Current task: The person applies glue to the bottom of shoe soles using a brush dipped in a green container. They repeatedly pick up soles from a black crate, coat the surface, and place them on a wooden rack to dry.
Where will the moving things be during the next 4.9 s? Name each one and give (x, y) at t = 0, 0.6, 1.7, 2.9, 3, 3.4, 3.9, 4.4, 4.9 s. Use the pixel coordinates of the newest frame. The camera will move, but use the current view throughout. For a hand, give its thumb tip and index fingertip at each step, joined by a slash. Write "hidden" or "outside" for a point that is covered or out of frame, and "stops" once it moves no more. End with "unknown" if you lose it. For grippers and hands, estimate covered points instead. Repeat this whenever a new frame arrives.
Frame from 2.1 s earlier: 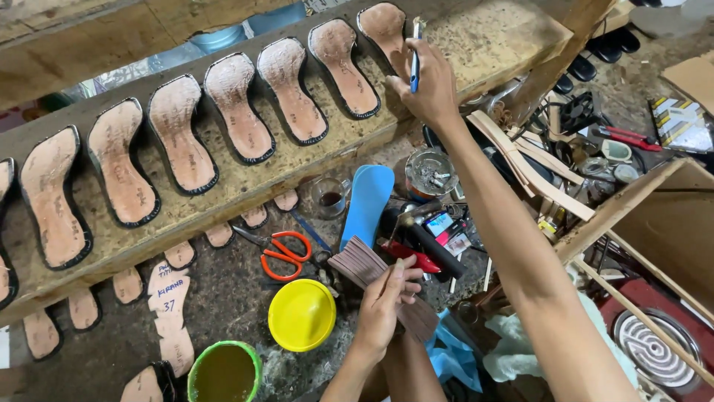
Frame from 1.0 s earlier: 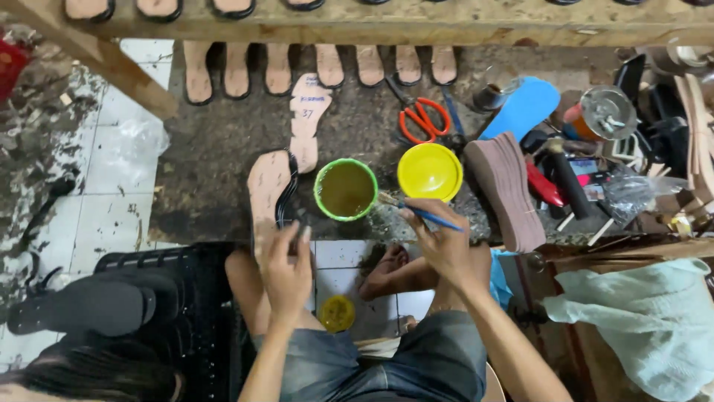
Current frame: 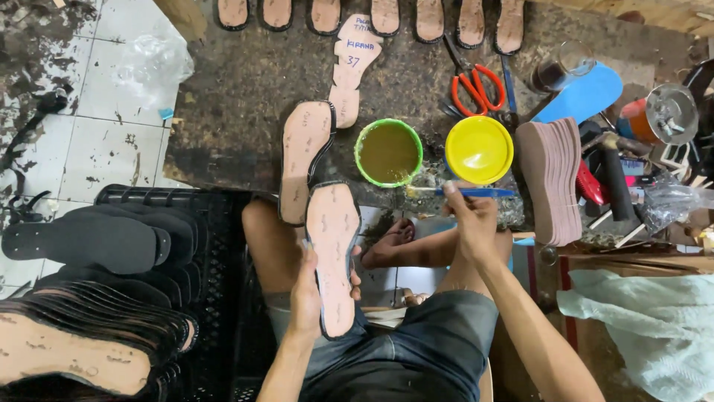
blue-handled glue brush: (460, 192) (480, 246) (481, 298) (486, 305) (454, 336) (422, 369) (422, 358) (415, 354) (425, 369)
tan shoe sole with black rim: (334, 257) (369, 287) (375, 295) (370, 291) (372, 289) (376, 274) (380, 270) (369, 258) (379, 260)
left hand: (311, 249)/(349, 239) (349, 280)/(370, 262) (351, 295)/(377, 270) (345, 282)/(381, 260) (347, 277)/(381, 254) (354, 264)/(384, 234) (357, 252)/(386, 224) (343, 232)/(400, 237) (354, 239)/(389, 216)
right hand: (452, 182)/(450, 209) (468, 245)/(462, 245) (447, 304)/(441, 297) (447, 309)/(446, 299) (437, 324)/(426, 307) (420, 359)/(398, 341) (402, 345)/(396, 328) (395, 359)/(395, 349) (410, 357)/(394, 334)

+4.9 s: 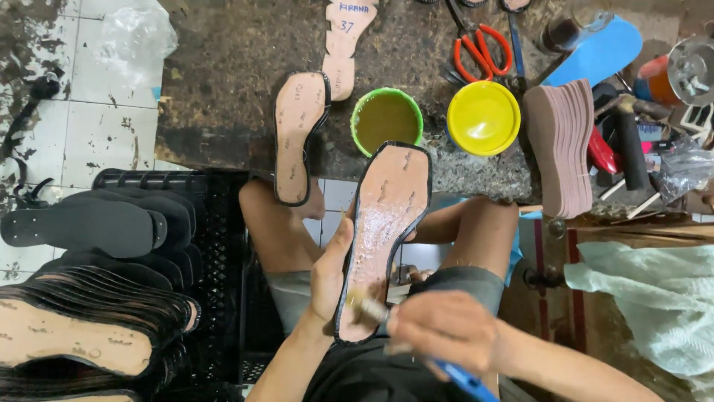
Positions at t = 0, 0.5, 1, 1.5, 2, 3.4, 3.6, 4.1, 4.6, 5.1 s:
blue-handled glue brush: (424, 353) (449, 316) (521, 252) (537, 254) (410, 363) outside outside outside outside (493, 158)
tan shoe sole with black rim: (379, 240) (391, 250) (387, 264) (390, 264) (378, 238) outside outside outside outside hidden
left hand: (348, 219)/(386, 194) (359, 231)/(399, 208) (346, 251)/(378, 218) (351, 249)/(379, 226) (342, 216)/(376, 191) outside outside outside (593, 180)/(594, 171) (363, 180)/(352, 162)
right hand: (408, 341)/(392, 317) (426, 308)/(416, 297) (480, 244)/(478, 231) (486, 251)/(482, 240) (386, 366)/(387, 352) outside outside outside outside (469, 156)/(471, 146)

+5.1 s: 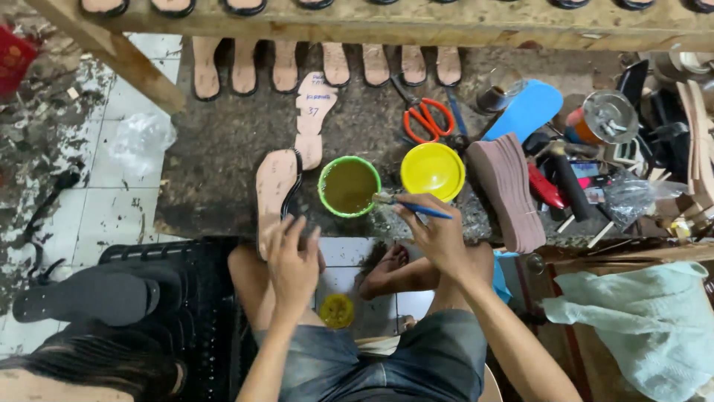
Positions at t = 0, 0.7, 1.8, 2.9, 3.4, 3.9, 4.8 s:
blue-handled glue brush: (413, 207) (397, 202) (382, 345) (408, 309) (367, 360) (371, 350) (338, 388)
tan shoe sole with black rim: (274, 199) (286, 259) (342, 336) (331, 340) (332, 321) (336, 319) (332, 295)
left hand: (316, 234)/(306, 220) (296, 272)/(286, 256) (294, 337)/(329, 303) (280, 329)/(336, 315) (278, 315)/(329, 298) (285, 309)/(318, 290) (279, 271)/(336, 269)
right hand: (394, 207)/(394, 198) (381, 202)/(381, 207) (357, 337)/(353, 328) (383, 315)/(378, 307) (352, 364)/(349, 342) (349, 354)/(335, 345) (326, 388)/(324, 386)

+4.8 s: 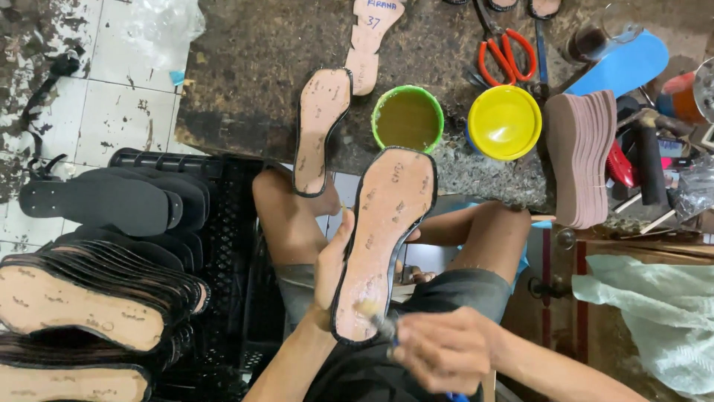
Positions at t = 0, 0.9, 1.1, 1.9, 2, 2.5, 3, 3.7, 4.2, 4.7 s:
blue-handled glue brush: (413, 352) (431, 348) (444, 332) (457, 331) (456, 357) (567, 289) (612, 181) hidden hidden outside
tan shoe sole with black rim: (380, 243) (381, 248) (380, 249) (393, 263) (396, 271) (394, 300) (428, 273) hidden hidden hidden
left hand: (349, 212)/(409, 220) (350, 218)/(403, 215) (347, 221)/(398, 218) (357, 246)/(387, 220) (360, 254)/(393, 227) (356, 289)/(391, 262) (396, 349)/(373, 297) unknown
right hand: (398, 349)/(398, 347) (420, 358)/(407, 330) (434, 361)/(407, 333) (435, 337)/(413, 321) (456, 328)/(426, 312) (529, 295)/(520, 267) (544, 211)/(577, 139) unknown

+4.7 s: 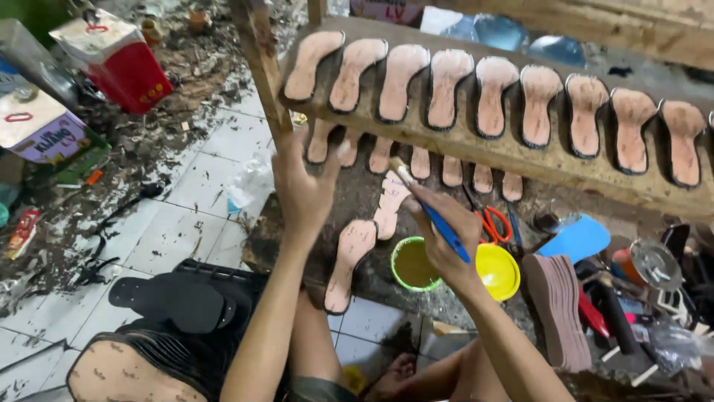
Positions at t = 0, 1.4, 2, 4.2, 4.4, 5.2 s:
blue-handled glue brush: (431, 212) (483, 314) outside outside outside outside
tan shoe sole with black rim: (348, 264) (379, 385) outside (394, 368) (384, 358) (381, 352)
left hand: (345, 154)/(310, 130) (367, 365)/(381, 351) (378, 390)/(396, 363) (377, 337)/(398, 319) (366, 325)/(411, 342) (360, 318)/(402, 331)
right hand: (410, 207)/(409, 193) (475, 309)/(470, 311) (449, 395)/(443, 391) (418, 401)/outside outside outside

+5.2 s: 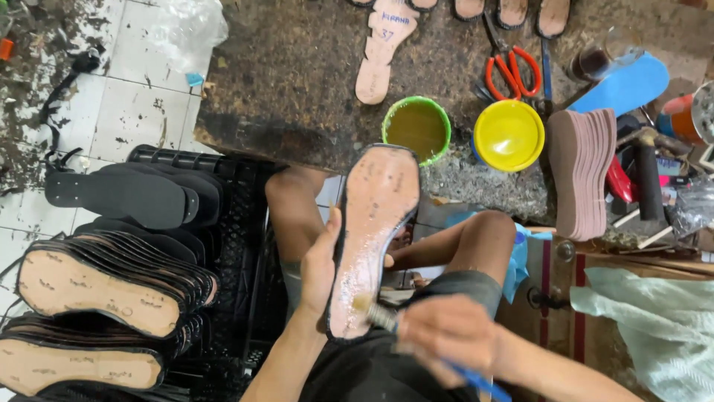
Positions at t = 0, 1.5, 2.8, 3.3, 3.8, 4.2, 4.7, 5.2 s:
blue-handled glue brush: (430, 349) (491, 279) (562, 69) hidden hidden hidden hidden (437, 180)
tan shoe sole with black rim: (370, 240) (392, 266) (391, 185) hidden hidden hidden hidden hidden
left hand: (336, 211)/(394, 221) (355, 252)/(386, 221) (357, 269)/(325, 213) unknown
right hand: (412, 330)/(401, 323) (454, 274)/(455, 263) (500, 99)/(546, 13) unknown

